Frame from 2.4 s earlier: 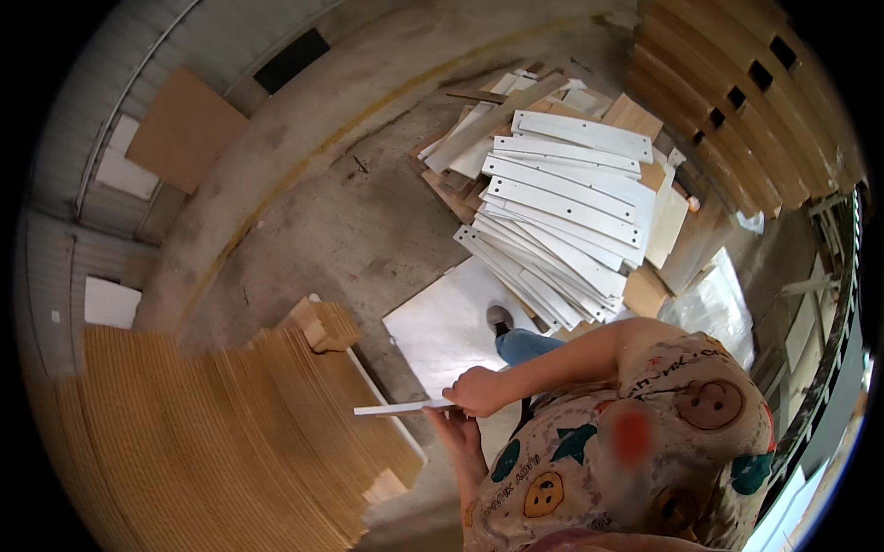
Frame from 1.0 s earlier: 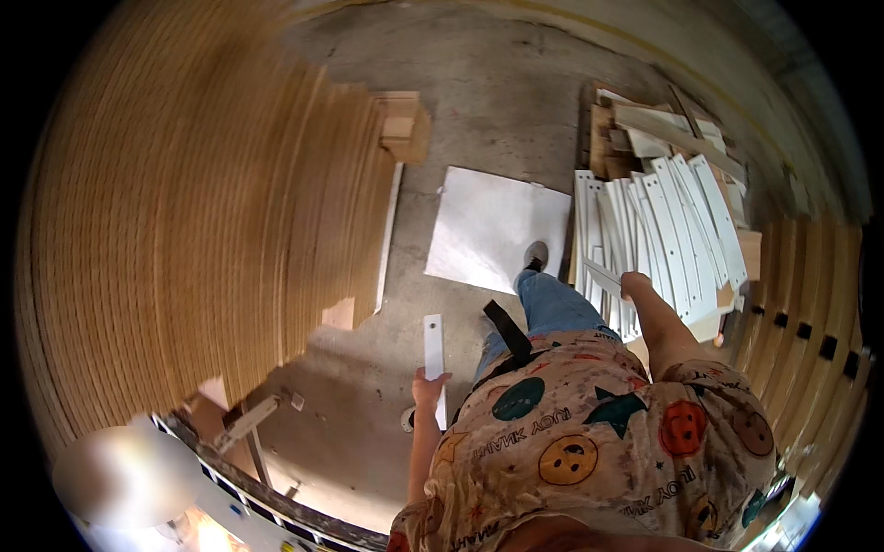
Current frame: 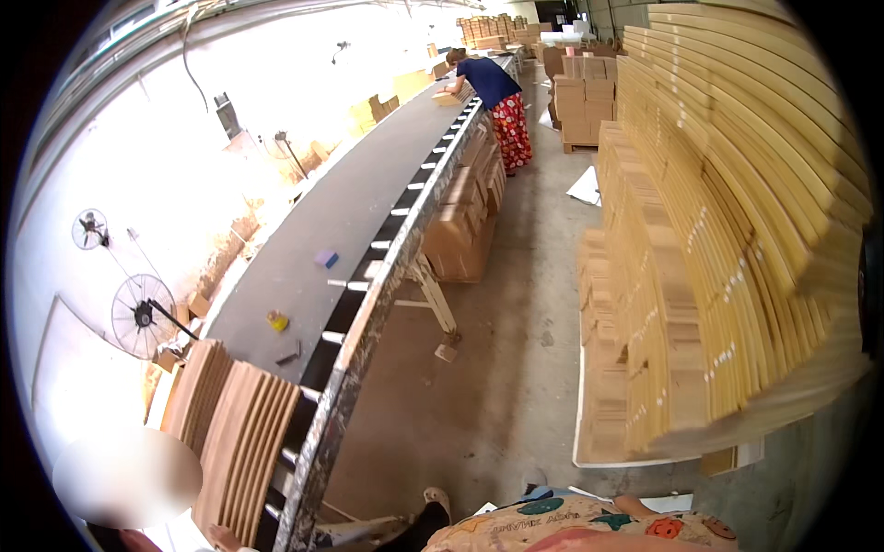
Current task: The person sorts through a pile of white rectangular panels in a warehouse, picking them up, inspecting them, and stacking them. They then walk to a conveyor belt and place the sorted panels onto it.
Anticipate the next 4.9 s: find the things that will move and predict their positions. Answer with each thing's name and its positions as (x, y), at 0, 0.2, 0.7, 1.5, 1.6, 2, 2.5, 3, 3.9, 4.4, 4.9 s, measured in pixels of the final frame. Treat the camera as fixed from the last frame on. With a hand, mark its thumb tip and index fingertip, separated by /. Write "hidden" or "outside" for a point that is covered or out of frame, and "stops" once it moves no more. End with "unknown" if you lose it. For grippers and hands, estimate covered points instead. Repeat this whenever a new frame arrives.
narrow white strip with hole: (457, 490) (432, 472) (436, 371) (456, 274) (465, 261) (493, 185) (507, 154) (514, 124) (522, 77) (513, 73) (504, 70)
wide white grooved panel: hidden hidden (569, 396) (571, 266) (570, 250) (576, 215) (589, 180) (572, 132) (537, 102) stops
left hand: (463, 536)/(450, 530) (439, 487)/(422, 480) (435, 383)/(428, 375) (459, 280)/(448, 279) (468, 264)/(457, 265) (494, 188)/(489, 187) (510, 155)/(505, 155) (514, 125)/(510, 126) (526, 77)/(520, 77) (516, 74)/(511, 74) (506, 71)/(502, 70)
right hand: (609, 509)/(611, 504) (599, 492)/(601, 490) (577, 412)/(585, 410) (575, 268)/(582, 270) (573, 253)/(579, 255) (580, 216)/(587, 222) (590, 179)/(596, 182) (573, 134)/(578, 136) (539, 100)/(542, 103) stops

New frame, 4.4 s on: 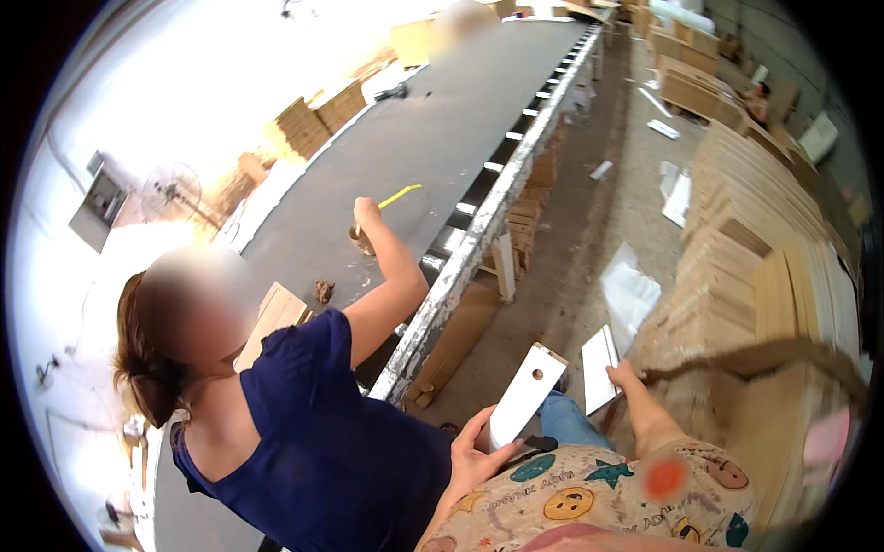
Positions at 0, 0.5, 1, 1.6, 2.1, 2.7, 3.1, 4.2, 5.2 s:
narrow white strip with hole: (514, 410) (531, 217) (526, 97) (588, 68) (623, 65) (629, 47) (614, 39) (608, 18) (585, 14)
wide white grooved panel: (599, 370) (614, 300) (654, 267) (664, 188) (682, 143) (669, 92) (661, 70) (641, 44) (629, 29)
left hand: (518, 440)/(499, 408) (536, 233)/(522, 207) (529, 109)/(519, 97) (591, 73)/(585, 68) (623, 67)/(620, 64) (631, 48)/(626, 47) (618, 39)/(615, 40) (611, 19)/(606, 17) (587, 15)/(582, 12)
right hand: (606, 368)/(618, 367) (621, 297)/(631, 301) (657, 269)/(665, 277) (667, 187)/(673, 194) (684, 143)/(690, 149) (678, 114)/(684, 119) (665, 70)/(666, 75) (645, 44)/(644, 48) (632, 29)/(632, 31)

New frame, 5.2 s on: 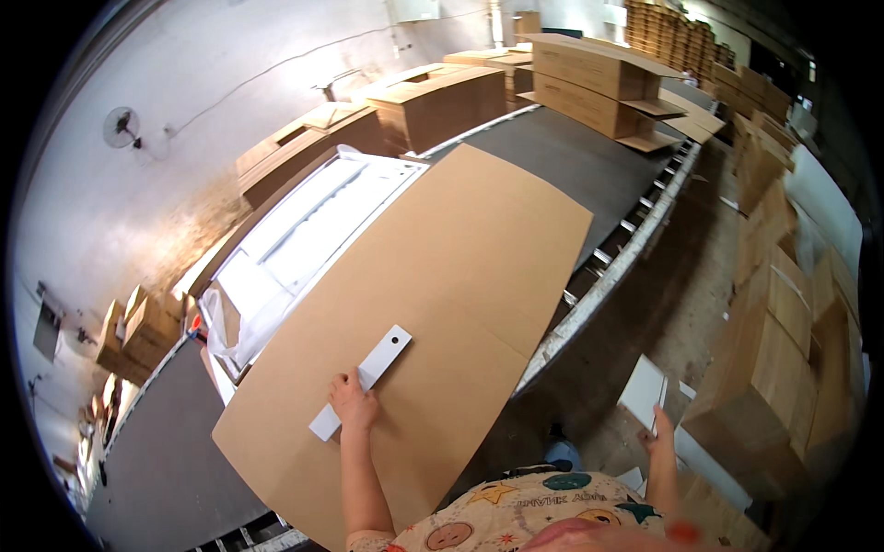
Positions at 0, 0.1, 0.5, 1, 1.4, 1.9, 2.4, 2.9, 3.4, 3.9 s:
narrow white strip with hole: (360, 382) (343, 378) (325, 372) (323, 376) (325, 375) (321, 377) (319, 374) (319, 374) (314, 382) (320, 367)
wide white grooved panel: (644, 393) (638, 325) (618, 236) (683, 155) (673, 165) (669, 189) (518, 238) stops
left hand: (369, 393)/(354, 371) (351, 390)/(334, 366) (336, 372)/(314, 367) (336, 370)/(311, 381) (335, 376)/(309, 387) (333, 376)/(308, 388) (332, 372)/(308, 385) (331, 373)/(308, 385) (326, 380)/(304, 393) (335, 370)/(310, 381)
right hand: (656, 403)/(648, 408) (654, 335)/(644, 341) (640, 247)/(633, 254) (677, 168)/(657, 167) (659, 168)/(655, 178) (641, 197)/(631, 204) (543, 259)/(549, 247) (532, 282)/(549, 251) stops

